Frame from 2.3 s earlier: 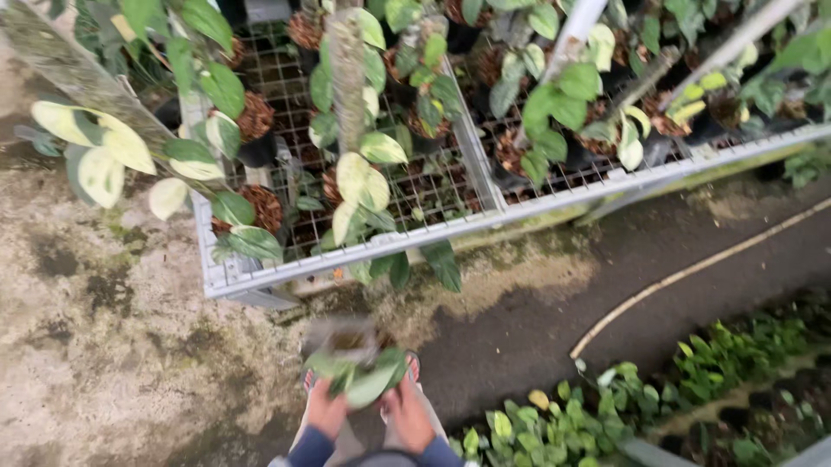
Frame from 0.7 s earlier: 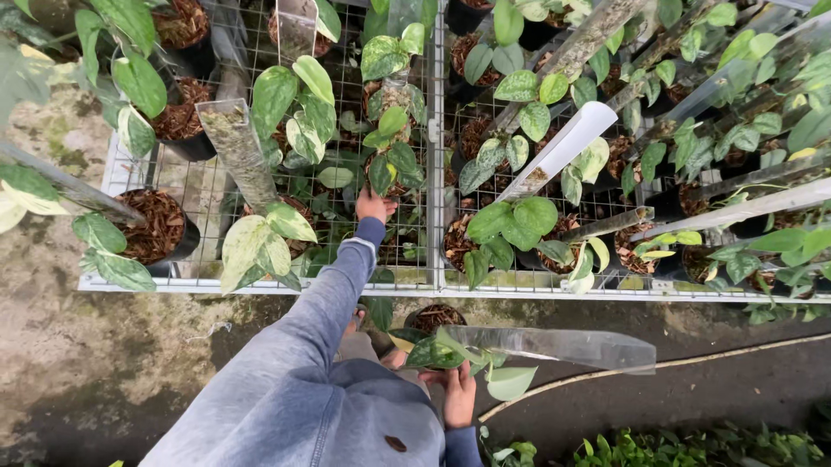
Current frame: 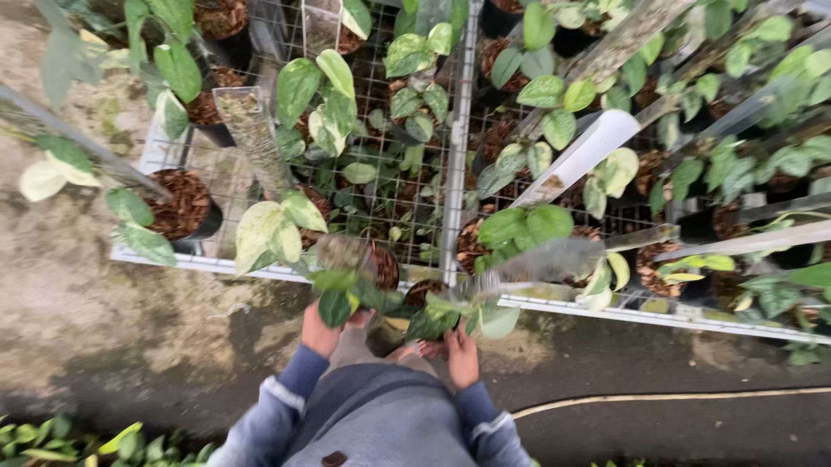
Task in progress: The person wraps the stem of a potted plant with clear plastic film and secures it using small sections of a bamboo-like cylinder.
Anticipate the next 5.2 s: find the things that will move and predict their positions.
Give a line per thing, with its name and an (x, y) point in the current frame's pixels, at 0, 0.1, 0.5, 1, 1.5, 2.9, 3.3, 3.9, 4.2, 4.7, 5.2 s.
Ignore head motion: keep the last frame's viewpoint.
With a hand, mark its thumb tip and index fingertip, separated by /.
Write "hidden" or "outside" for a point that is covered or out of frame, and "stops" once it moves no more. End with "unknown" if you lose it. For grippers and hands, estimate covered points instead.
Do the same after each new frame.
potted plant with mossy soil and a tall clear plastic pole: (441, 306) (444, 290) (443, 182) (454, 134) (449, 131) (452, 108) (447, 111) (400, 109) stops
potted plant with a moss pole and red ties: (356, 278) (345, 302) (263, 330) (213, 321) (236, 313) hidden (284, 309) (226, 272) (247, 259) (330, 333) (362, 349)
left hand: (346, 303)/(350, 298) (333, 336)/(341, 330) (262, 360)/(271, 353) (212, 349)/(221, 341) (234, 341)/(238, 331) unknown
right hand: (449, 329)/(451, 315) (451, 313)/(448, 300) (450, 206)/(452, 196) (448, 162)/(462, 160) (450, 163)/(467, 161) (458, 138)/(470, 137) (452, 142)/(463, 140) (394, 249)/(386, 241) (318, 276)/(308, 278) (346, 336)/(336, 327) (371, 347)/(369, 335)

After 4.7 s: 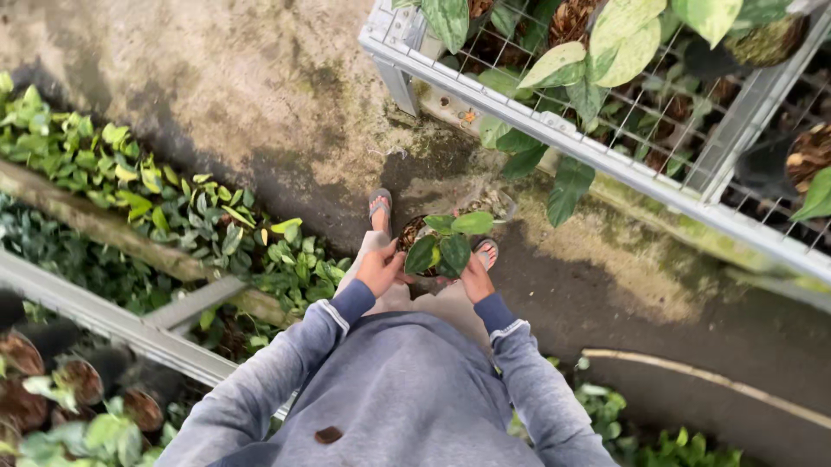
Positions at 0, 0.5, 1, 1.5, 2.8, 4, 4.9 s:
potted plant with a moss pole and red ties: (439, 246) (463, 273) (438, 243) (432, 224) (422, 203) (428, 196) (433, 198)
orange-handled scissors: (469, 115) (469, 115) (469, 115) (469, 115) (469, 115) (438, 172) (453, 178)
left hand: (402, 255)/(403, 241) (393, 260)/(387, 244) (408, 276)/(410, 262) (386, 298)/(386, 290) (398, 201)/(402, 205) (405, 197)/(411, 195) (409, 195)/(415, 190)
right hand: (455, 256)/(447, 242) (472, 276)/(475, 263) (452, 251)/(446, 238) (453, 236)/(442, 225) (432, 218)/(431, 221) (462, 186)/(459, 177) (496, 198)/(502, 191)

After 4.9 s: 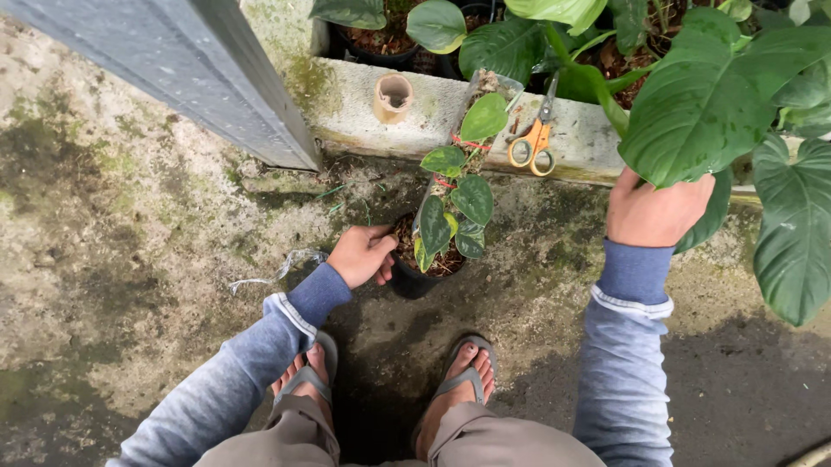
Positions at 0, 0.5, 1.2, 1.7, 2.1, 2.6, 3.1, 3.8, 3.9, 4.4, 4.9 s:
potted plant with a moss pole and red ties: (439, 231) (442, 231) (447, 235) (459, 231) (460, 228) (450, 226) (432, 244) stops
small tan roll of clear plastic film: (392, 97) (392, 97) (392, 97) (392, 97) (392, 97) (384, 106) (383, 240) (449, 348) (452, 334) (440, 323) (427, 324)
left hand: (391, 242)/(392, 229) (395, 239)/(396, 227) (419, 231)/(417, 203) (447, 221)/(444, 205) (444, 230)/(436, 198) (396, 148)/(391, 116) (379, 267)/(372, 267) (423, 348)/(431, 330) (425, 334)/(429, 311) (422, 329)/(423, 314) (399, 318)/(404, 314)
right hand: (633, 169)/(658, 143) (490, 250)/(504, 226) (475, 255)/(481, 231) (483, 231)/(489, 213) (488, 232)/(490, 211) (481, 244)/(488, 213) (492, 295)/(493, 270) (473, 347)/(459, 311) (477, 347)/(466, 304) (446, 336)/(450, 303) (421, 339)/(425, 300)

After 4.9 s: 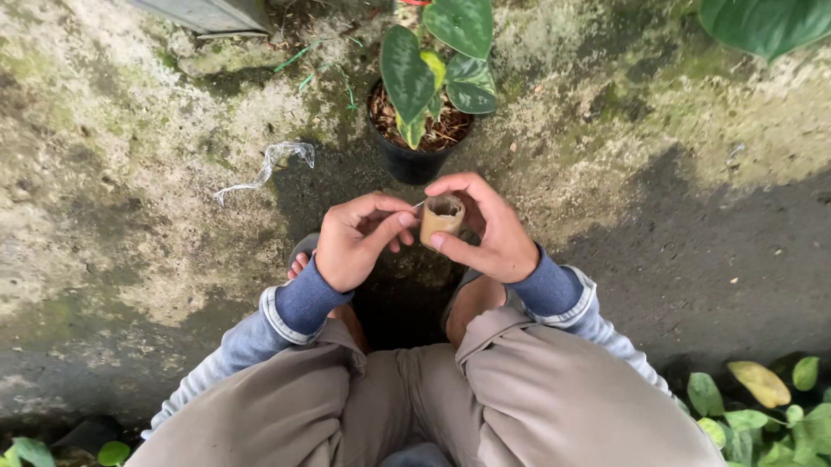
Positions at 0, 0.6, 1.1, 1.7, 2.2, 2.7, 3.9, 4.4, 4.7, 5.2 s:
small tan roll of clear plastic film: (441, 221) (478, 171) (500, 151) (513, 139) (529, 120) hidden (429, 80) (397, 87) (385, 97) (368, 100)
left hand: (406, 219)/(413, 212) (398, 173)/(398, 166) (396, 140)/(394, 137) (385, 134)/(389, 126) (391, 138)/(397, 130) (421, 127)/(422, 121) (424, 128)/(425, 117) (419, 117)/(410, 108) (407, 118)/(385, 68) (405, 120)/(392, 77)
right hand: (437, 240)/(434, 191) (456, 187)/(460, 149) (477, 154)/(482, 142) (514, 154)/(512, 119) (518, 143)/(512, 92) (500, 101)/(499, 74) (498, 150)/(512, 87) (419, 131)/(433, 102) (415, 128)/(439, 101) (420, 124)/(441, 109)

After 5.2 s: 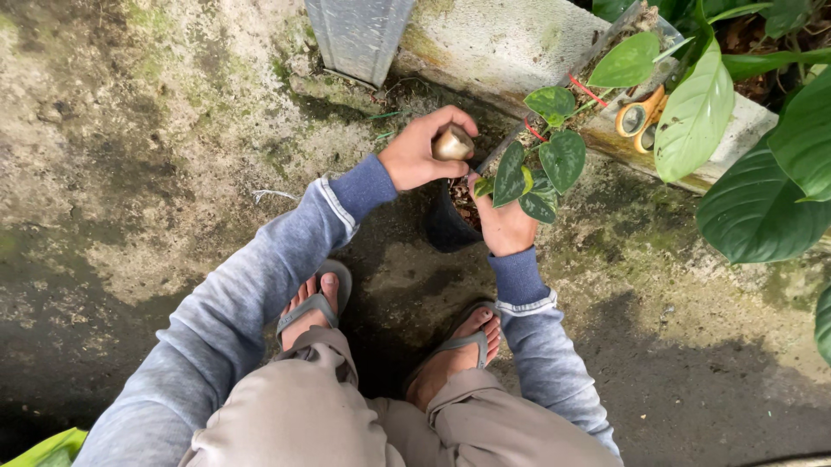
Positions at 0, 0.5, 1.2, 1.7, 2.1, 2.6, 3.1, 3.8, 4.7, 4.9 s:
small tan roll of clear plastic film: (452, 144) (446, 187) (453, 206) (454, 226) (457, 230) (477, 232) (482, 235) (489, 244) (520, 225) (518, 225)
left hand: (466, 171)/(471, 136) (454, 203)/(459, 184) (466, 223)/(466, 203) (470, 249)/(468, 198) (469, 249)/(469, 204) (482, 239)/(479, 186) (474, 209)/(479, 195) (460, 218)/(491, 205) (473, 210)/(458, 168) (474, 203)/(460, 166)
right hand: (473, 179)/(490, 175) (471, 182)/(485, 179) (475, 198)/(492, 201) (475, 193)/(492, 197) (480, 214)/(495, 207) (468, 251)/(491, 200) (477, 254)/(488, 212) (492, 265)/(502, 232) (533, 241)/(523, 207) (527, 244)/(522, 206)

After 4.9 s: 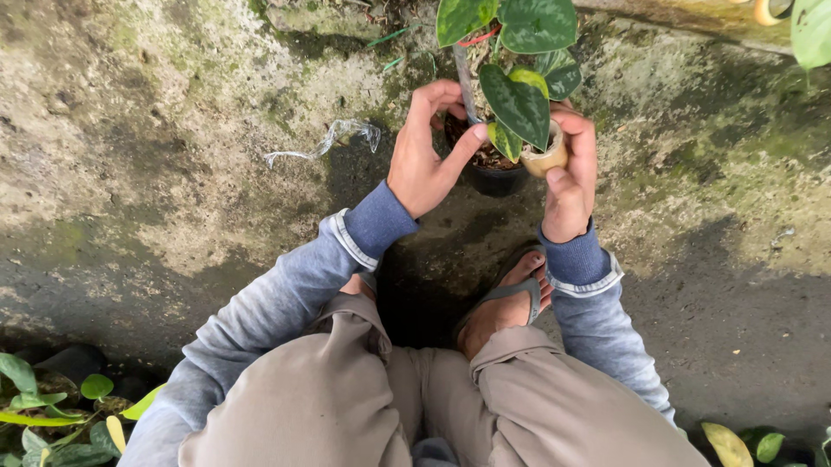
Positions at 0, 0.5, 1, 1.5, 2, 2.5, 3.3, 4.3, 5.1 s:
small tan roll of clear plastic film: (543, 148) (486, 194) (477, 196) (473, 188) (447, 158) (393, 90) (439, 146) (441, 136) (419, 131)
left hand: (483, 131)/(457, 86) (469, 130)/(450, 87) (460, 137)/(457, 117) (462, 205)/(471, 152) (438, 155)/(451, 126) (380, 77)/(391, 60) (464, 137)/(466, 121) (468, 128)/(466, 110) (450, 129)/(445, 109)
right hand: (555, 173)/(548, 120) (488, 206)/(507, 182) (475, 210)/(494, 179) (467, 205)/(497, 175) (476, 199)/(519, 161) (497, 185)/(533, 157) (533, 159)/(528, 152) (510, 142)/(520, 128) (506, 146)/(521, 125)

